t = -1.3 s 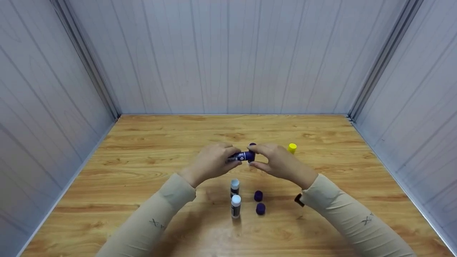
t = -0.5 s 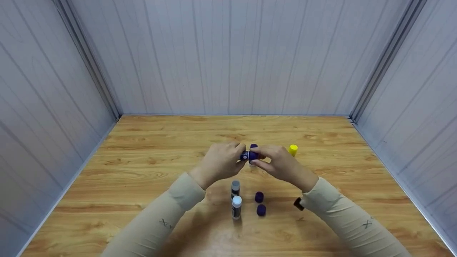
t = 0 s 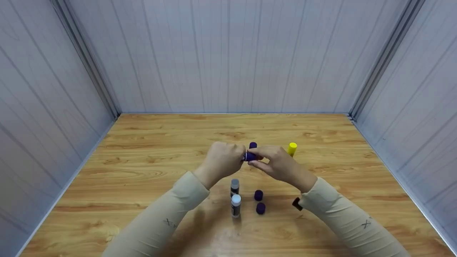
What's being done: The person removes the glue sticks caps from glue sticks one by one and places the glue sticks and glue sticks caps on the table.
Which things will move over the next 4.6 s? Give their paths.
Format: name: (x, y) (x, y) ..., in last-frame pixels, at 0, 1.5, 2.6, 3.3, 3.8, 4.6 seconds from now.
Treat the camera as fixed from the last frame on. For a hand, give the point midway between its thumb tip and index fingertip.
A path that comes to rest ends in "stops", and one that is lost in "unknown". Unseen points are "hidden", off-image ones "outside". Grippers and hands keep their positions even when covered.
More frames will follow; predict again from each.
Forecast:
purple glue stick: (243, 156) (225, 152) (227, 145) (230, 146) (232, 148) (232, 151)
purple glue stick cap: (252, 156) (262, 163) (258, 180) (258, 185) stops
left hand: (238, 154) (221, 154) (234, 149) (231, 149) (231, 151) (234, 153)
right hand: (245, 157) (257, 162) (255, 180) (255, 185) stops

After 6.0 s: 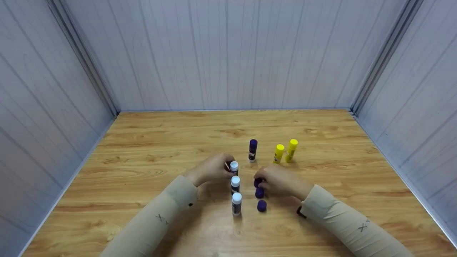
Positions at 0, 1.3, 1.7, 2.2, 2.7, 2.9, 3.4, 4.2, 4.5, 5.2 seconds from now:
purple glue stick: (252, 152) (252, 152) (252, 152) (252, 152) (252, 154) (253, 154) (251, 146) (241, 141) (241, 145) (241, 148)
left hand: (233, 172) (233, 173) (233, 173) (233, 173) (233, 173) (232, 173) (228, 168) (236, 141) (236, 143) (231, 145)
right hand: (255, 183) (253, 160) (250, 146) (246, 143) (251, 149) (251, 151) (251, 145) (244, 140) (243, 144) (242, 147)

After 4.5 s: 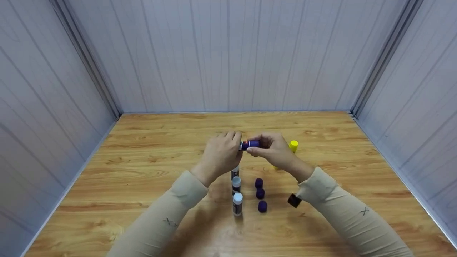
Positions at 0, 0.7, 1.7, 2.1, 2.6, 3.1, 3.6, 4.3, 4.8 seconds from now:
purple glue stick: (243, 146) (242, 149) (240, 152) (239, 151) (230, 148) (226, 146) (227, 145) (225, 139) (225, 136)
purple glue stick cap: (254, 143) (254, 146) (252, 149) (252, 150) (258, 148) (260, 148) (258, 152) (256, 168) (258, 171)
left hand: (237, 144) (233, 146) (231, 152) (232, 153) (223, 151) (218, 149) (222, 148) (233, 142) (231, 135)
right hand: (245, 145) (244, 148) (247, 150) (247, 151) (253, 150) (256, 150) (253, 150) (253, 167) (253, 171)

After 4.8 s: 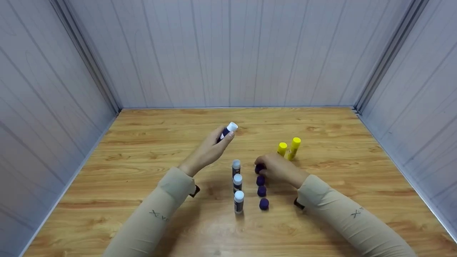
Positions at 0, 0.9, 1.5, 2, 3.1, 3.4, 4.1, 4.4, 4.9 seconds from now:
purple glue stick: (226, 133) (232, 135) (235, 152) (236, 157) stops
left hand: (232, 132) (234, 135) (236, 153) (236, 158) stops
right hand: (255, 168) (255, 168) (255, 168) (255, 168) (257, 162) (262, 151) (274, 147) (275, 150) (277, 151)

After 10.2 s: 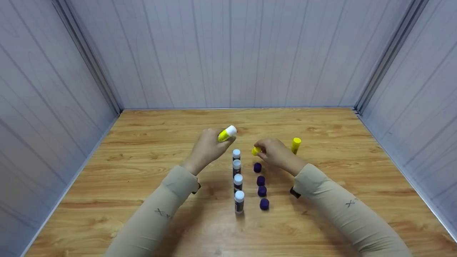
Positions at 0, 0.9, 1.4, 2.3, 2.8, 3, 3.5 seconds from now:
yellow glue stick: (224, 136) (223, 130) (226, 128) (234, 143) (236, 147) stops
left hand: (230, 139) (228, 130) (229, 128) (235, 144) (235, 148) stops
right hand: (253, 150) (254, 155) (254, 156) (254, 157) (255, 154) (254, 154) (269, 137)

